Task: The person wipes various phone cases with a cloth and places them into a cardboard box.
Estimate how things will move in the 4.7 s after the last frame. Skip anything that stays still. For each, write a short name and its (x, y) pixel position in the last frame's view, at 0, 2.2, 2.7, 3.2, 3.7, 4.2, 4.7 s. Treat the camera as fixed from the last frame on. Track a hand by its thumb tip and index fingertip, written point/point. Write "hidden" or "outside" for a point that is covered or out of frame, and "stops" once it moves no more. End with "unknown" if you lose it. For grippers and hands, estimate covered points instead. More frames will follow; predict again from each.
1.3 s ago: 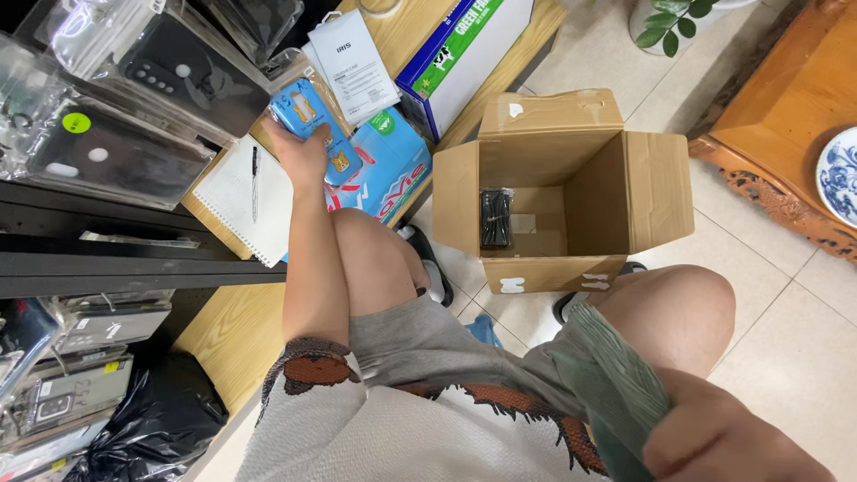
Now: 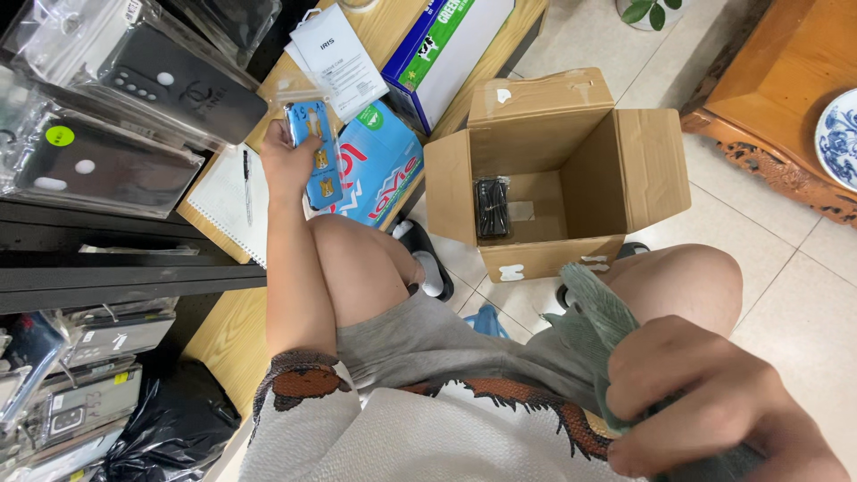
blue cartoon phone cases in clear plastic sleeves: (313, 150) (442, 126) (443, 121) (444, 125) (501, 153) (523, 154) (544, 155)
green cleaning cloth: (596, 341) hidden hidden (831, 354) (623, 157) (562, 130) (565, 123)
left hand: (315, 141)/(290, 147) (453, 118)/(438, 113) (454, 119)/(441, 108) (452, 118)/(440, 82) (511, 136)/(503, 120) (525, 156)/(531, 150) (538, 169)/(523, 179)

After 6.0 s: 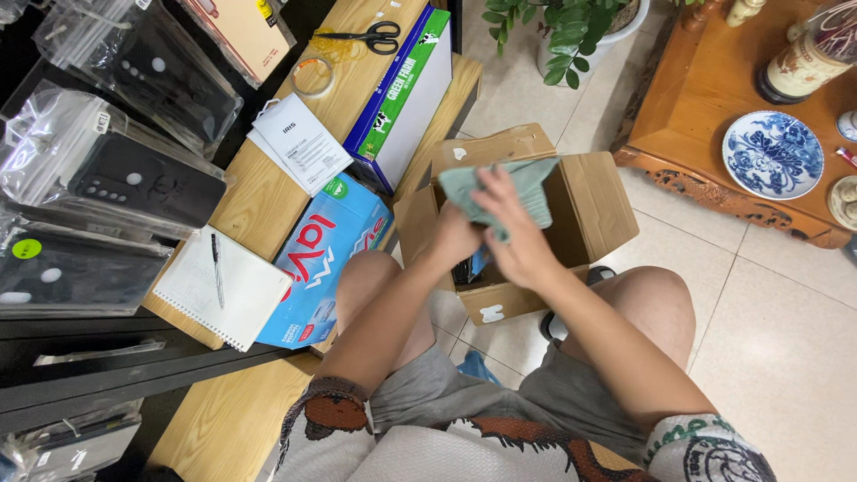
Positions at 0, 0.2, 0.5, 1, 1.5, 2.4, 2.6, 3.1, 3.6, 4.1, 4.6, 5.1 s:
blue cartoon phone cases in clear plastic sleeves: (475, 254) (478, 253) (490, 212) (473, 255) (478, 211) (483, 213) (473, 261) (492, 217) (489, 202) (486, 260) (489, 220) (485, 228)
green cleaning cloth: (498, 191) (489, 187) (542, 185) (489, 185) (549, 177) (550, 180) (490, 199) (528, 200) (514, 217) (492, 204) (531, 181) (529, 175)
left hand: (475, 228)/(472, 204) (480, 223)/(482, 227) (493, 210)/(505, 176) (487, 224)/(487, 214) (483, 200)/(486, 160) (490, 209)/(499, 170) (474, 217)/(472, 199) (499, 214)/(497, 180) (489, 197)/(484, 157) (481, 231)/(487, 221) (489, 230)/(490, 235) (485, 219)/(487, 184)
right hand: (525, 206)/(512, 163) (471, 227)/(452, 191) (577, 156)/(570, 158) (462, 235)/(441, 200) (584, 160)/(578, 169) (572, 178)/(565, 160) (474, 235)/(455, 190) (564, 168)/(552, 178) (530, 192)/(513, 178) (491, 226)/(465, 197) (511, 202)/(489, 168) (563, 184)/(552, 158)

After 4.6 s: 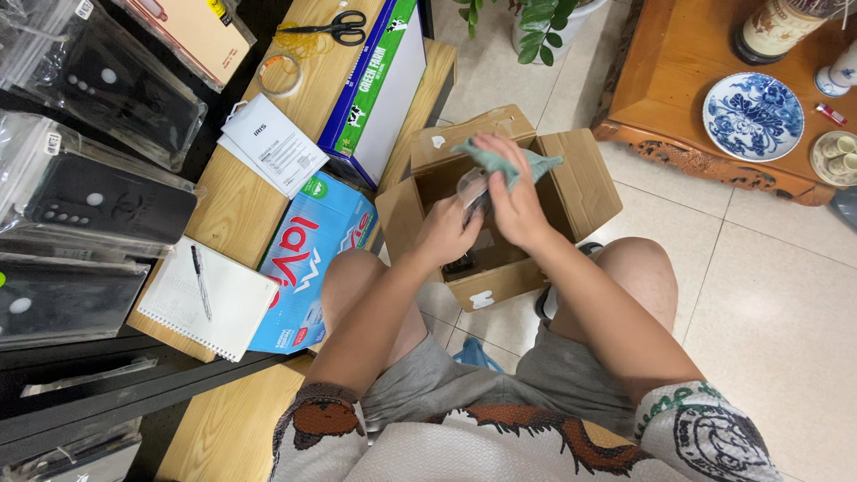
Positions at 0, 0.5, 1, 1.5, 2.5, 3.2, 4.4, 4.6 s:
blue cartoon phone cases in clear plastic sleeves: (473, 205) (468, 214) (470, 197) (462, 203) (439, 195) (460, 206) (466, 210) (456, 205)
green cleaning cloth: (509, 162) (507, 156) (515, 173) (490, 212) (525, 194) (465, 194) (476, 216) (467, 231)
left hand: (473, 215)/(475, 220) (468, 204)/(467, 168) (473, 204)/(480, 172) (473, 183)/(464, 181) (418, 161)/(407, 151) (438, 189)/(436, 167) (455, 182)/(460, 192) (441, 172)/(448, 192)
right hand: (490, 185)/(466, 152) (542, 163)/(529, 136) (540, 142)/(524, 142) (488, 188)/(474, 178) (529, 160)/(543, 203) (487, 180)/(492, 176) (476, 197)/(470, 212) (465, 208)/(457, 217)

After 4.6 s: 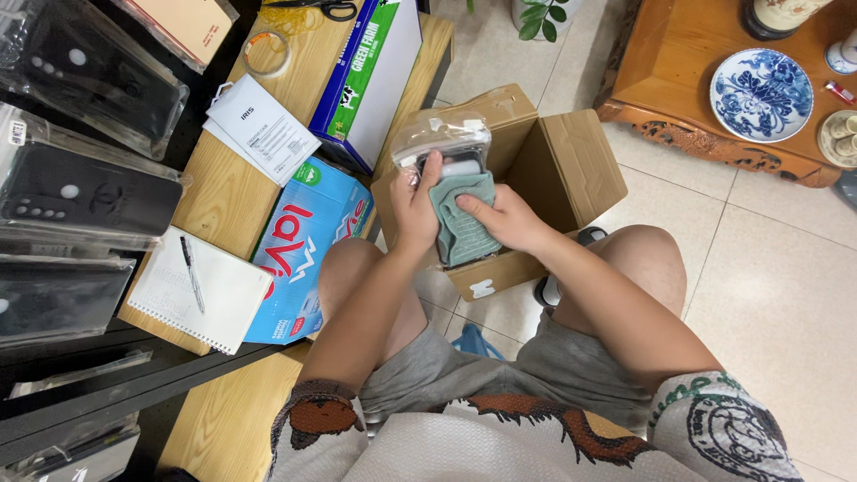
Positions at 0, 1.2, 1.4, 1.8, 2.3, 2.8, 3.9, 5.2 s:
blue cartoon phone cases in clear plastic sleeves: (454, 191) (420, 177) (440, 187) (465, 204) (461, 207) (411, 168) (443, 146) (462, 180)
green cleaning cloth: (465, 218) (521, 150) (515, 147) (496, 185) (485, 201) (467, 226) (490, 154) (533, 140)
left hand: (437, 157)/(445, 177) (376, 131)/(383, 166) (413, 137)/(424, 153) (472, 168)/(460, 189) (457, 166)/(457, 163) (365, 137)/(375, 140) (445, 159)/(458, 163) (449, 154)/(443, 172)
right hand: (463, 195)/(454, 203) (548, 141)/(528, 132) (551, 142)/(523, 129) (492, 170)/(478, 170) (475, 182)/(470, 200) (450, 224)/(453, 233) (482, 179)/(481, 162) (600, 124)/(567, 121)

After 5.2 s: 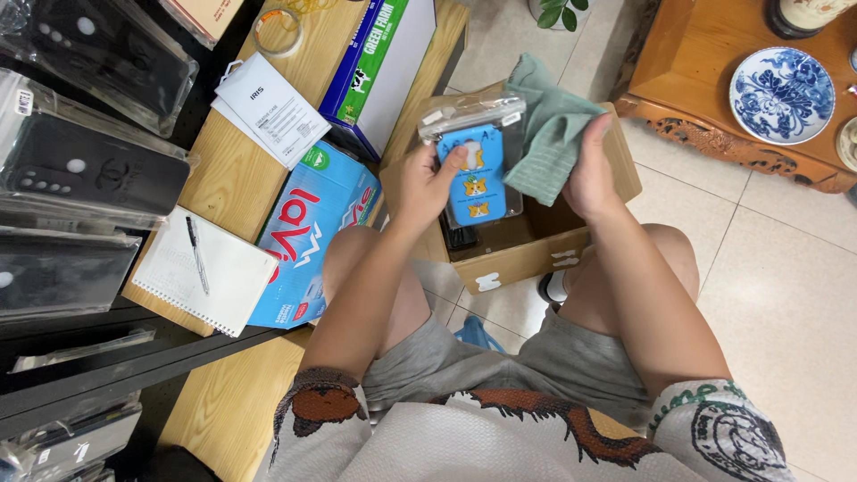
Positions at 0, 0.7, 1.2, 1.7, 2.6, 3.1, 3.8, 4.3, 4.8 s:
blue cartoon phone cases in clear plastic sleeves: (474, 169) (478, 195) (461, 184) (428, 167) (441, 168) (475, 193) (435, 172) (474, 179) (491, 221)
green cleaning cloth: (546, 131) (522, 177) (499, 205) (490, 221) (509, 197) (521, 180) (496, 224) (553, 202) (566, 220)
left hand: (462, 141)/(455, 161) (483, 160)/(467, 177) (445, 142)/(444, 165) (410, 126)/(411, 153) (413, 123)/(420, 145) (475, 153)/(469, 171) (412, 126)/(422, 141) (393, 126)/(411, 133) (453, 182)/(447, 178)
right hand: (617, 117)/(583, 113) (511, 154)/(505, 151) (482, 186)/(479, 189) (470, 208)/(471, 215) (493, 193)/(482, 194) (525, 147)/(511, 151) (473, 214)/(490, 227) (528, 197)/(549, 209) (540, 227)/(566, 234)

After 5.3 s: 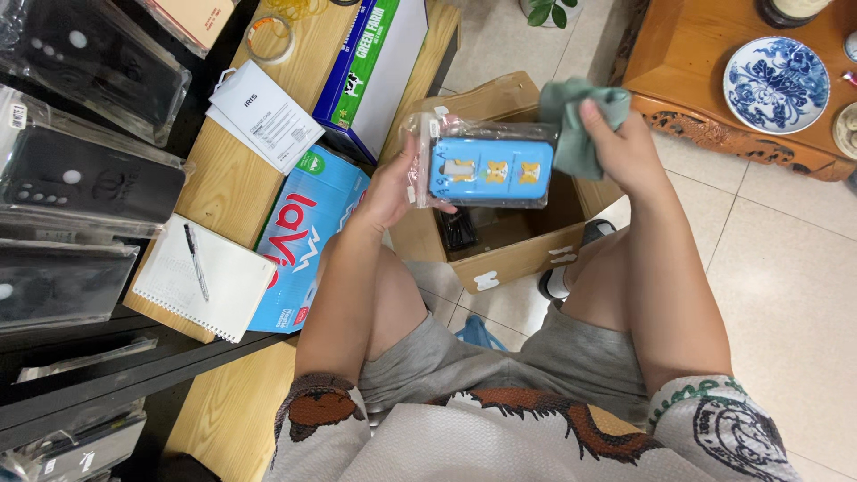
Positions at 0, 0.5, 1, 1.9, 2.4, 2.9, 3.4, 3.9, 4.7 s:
blue cartoon phone cases in clear plastic sleeves: (486, 166) (496, 144) (500, 142) (483, 141) (483, 142) (482, 143) (481, 143) (481, 143) (500, 137)
green cleaning cloth: (580, 125) (472, 150) (474, 147) (488, 129) (487, 130) (487, 131) (486, 132) (480, 137) (470, 147)
left hand: (414, 136)/(451, 141) (456, 153)/(459, 149) (456, 162)/(462, 155) (432, 152)/(453, 147) (437, 152)/(456, 149) (433, 153)/(457, 146) (434, 151)/(454, 145) (433, 151)/(457, 147) (446, 158)/(460, 148)
right hand: (560, 128)/(563, 134) (468, 187)/(471, 139) (466, 193)/(472, 128) (467, 168)/(480, 116) unknown

